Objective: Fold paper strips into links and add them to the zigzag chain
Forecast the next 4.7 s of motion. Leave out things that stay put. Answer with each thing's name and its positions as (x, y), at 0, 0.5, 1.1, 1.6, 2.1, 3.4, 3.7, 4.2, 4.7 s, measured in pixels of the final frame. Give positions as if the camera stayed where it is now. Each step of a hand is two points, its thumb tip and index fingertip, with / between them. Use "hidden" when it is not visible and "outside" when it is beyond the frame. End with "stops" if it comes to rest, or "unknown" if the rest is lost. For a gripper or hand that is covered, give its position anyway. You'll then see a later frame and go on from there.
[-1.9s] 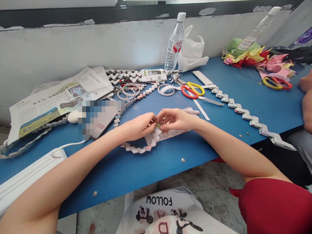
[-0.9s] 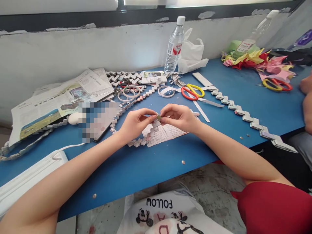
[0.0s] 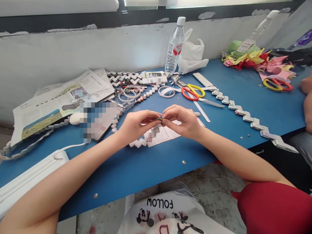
left hand: (162, 123)/(159, 119) (159, 122)/(157, 121) (156, 125)/(156, 124) (157, 123)/(156, 126) (162, 124)/(160, 131) (160, 128)/(157, 136) (159, 129)/(157, 136) (157, 122)/(156, 128) (161, 124)/(157, 129)
right hand: (164, 122)/(163, 120) (164, 126)/(161, 123) (164, 128)/(160, 124) (160, 131)/(160, 125) (160, 123)/(163, 120) (161, 121)/(161, 122) (163, 122)/(160, 125) (160, 128)/(156, 123) (160, 120)/(155, 123)

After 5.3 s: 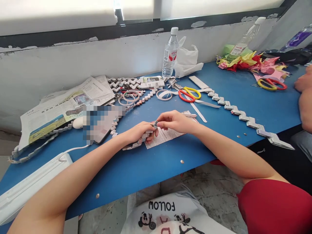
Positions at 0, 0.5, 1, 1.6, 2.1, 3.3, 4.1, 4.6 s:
zigzag newspaper chain: (134, 146) (134, 144) (134, 145) (133, 148) (148, 119) (132, 126) stops
folded newspaper strip link: (190, 115) (190, 115) (190, 115) (190, 115) (190, 115) (157, 120) (160, 128) (161, 125)
left hand: (156, 129)/(156, 137) (154, 127)/(154, 135) (159, 124)/(155, 133) (164, 134)/(160, 140) (155, 124)/(149, 129) (158, 121)/(156, 121) (157, 131)/(158, 131) (161, 129)/(160, 136)
right hand: (157, 125)/(157, 126) (155, 124)/(160, 126) (156, 123)/(162, 125) (155, 126)/(161, 131) (165, 106)/(164, 109) (160, 123)/(157, 120) (164, 132)/(162, 131) (165, 129)/(160, 128)

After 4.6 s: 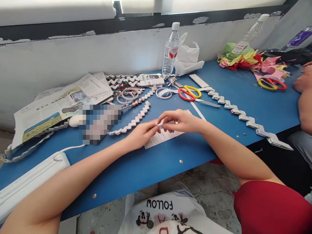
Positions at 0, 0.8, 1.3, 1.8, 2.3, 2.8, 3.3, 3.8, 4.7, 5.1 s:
folded newspaper strip link: (160, 124) (161, 119) (164, 125) (159, 132) (160, 135) (159, 125) (157, 123) (152, 116) (161, 120) (160, 123)
left hand: (160, 128)/(159, 136) (160, 122)/(159, 131) (161, 129)/(160, 135) (165, 135)/(160, 142) (164, 138)/(162, 143) (163, 130)/(161, 134) (162, 127)/(160, 126) (159, 124)/(157, 119) (161, 124)/(156, 131) (164, 127)/(162, 130)
right hand: (164, 128)/(159, 127) (163, 116)/(163, 117) (171, 128)/(163, 126) (160, 136)/(163, 138) (163, 140)/(164, 142) (161, 132)/(161, 132) (160, 125)/(160, 123) (159, 119)/(162, 119) (165, 114)/(164, 124) (162, 127)/(163, 124)

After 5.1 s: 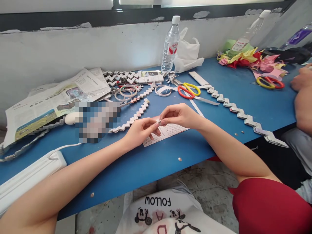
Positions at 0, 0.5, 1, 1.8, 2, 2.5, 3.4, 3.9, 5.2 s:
left hand: (163, 125)/(161, 128) (156, 126)/(160, 121) (156, 125)/(159, 122) (159, 122)/(160, 119) (159, 120)/(162, 116) (160, 121)/(160, 123) (160, 121)/(161, 124) (158, 116)/(156, 125) (155, 110)/(149, 118)
right hand: (161, 125)/(162, 122) (161, 122)/(159, 120) (160, 125)/(165, 123) (159, 127)/(159, 126) (157, 124)/(159, 119) (159, 122)/(155, 123) (160, 122)/(156, 125) (157, 122)/(153, 118) (157, 120)/(160, 120)

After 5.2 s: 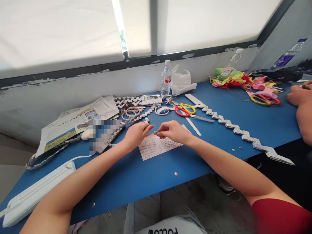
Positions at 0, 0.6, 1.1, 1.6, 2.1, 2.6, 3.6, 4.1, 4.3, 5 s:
zigzag newspaper chain: (146, 121) (137, 144) (140, 150) (139, 150) (139, 150) (138, 151) stops
folded newspaper strip link: (156, 133) (159, 134) (155, 134) (152, 134) (154, 134) (153, 136) (152, 143) stops
left hand: (154, 127)/(150, 134) (152, 123)/(156, 120) (153, 128)/(155, 126) (154, 128)/(155, 127) (155, 129)/(155, 129) (155, 130)/(154, 131) (156, 131)/(156, 131) (156, 130)/(154, 133) stops
right hand: (157, 135)/(159, 136) (159, 138)/(156, 138) (158, 131)/(158, 130) (155, 128)/(156, 131) (154, 129)/(157, 134) (155, 131)/(156, 135) stops

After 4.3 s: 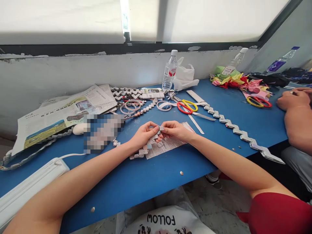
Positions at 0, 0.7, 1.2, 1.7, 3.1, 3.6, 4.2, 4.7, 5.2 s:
zigzag newspaper chain: (142, 151) (142, 151) (149, 132) (124, 144) (123, 145) (143, 150) (145, 149) (122, 145) (122, 145)
left hand: (163, 128)/(158, 129) (163, 127)/(158, 130) (163, 131)/(161, 130) (162, 135)/(162, 136) (164, 137)/(161, 137) (160, 123)/(160, 125) (159, 123)/(158, 124) (163, 131)/(167, 129) (163, 131)/(168, 128)
right hand: (161, 129)/(161, 134) (161, 130)/(161, 134) (171, 122)/(173, 133) (169, 135)/(171, 139) (169, 137)/(168, 143) (161, 126)/(161, 125) (160, 125)/(161, 122) (169, 129)/(167, 128) (169, 130)/(167, 130)

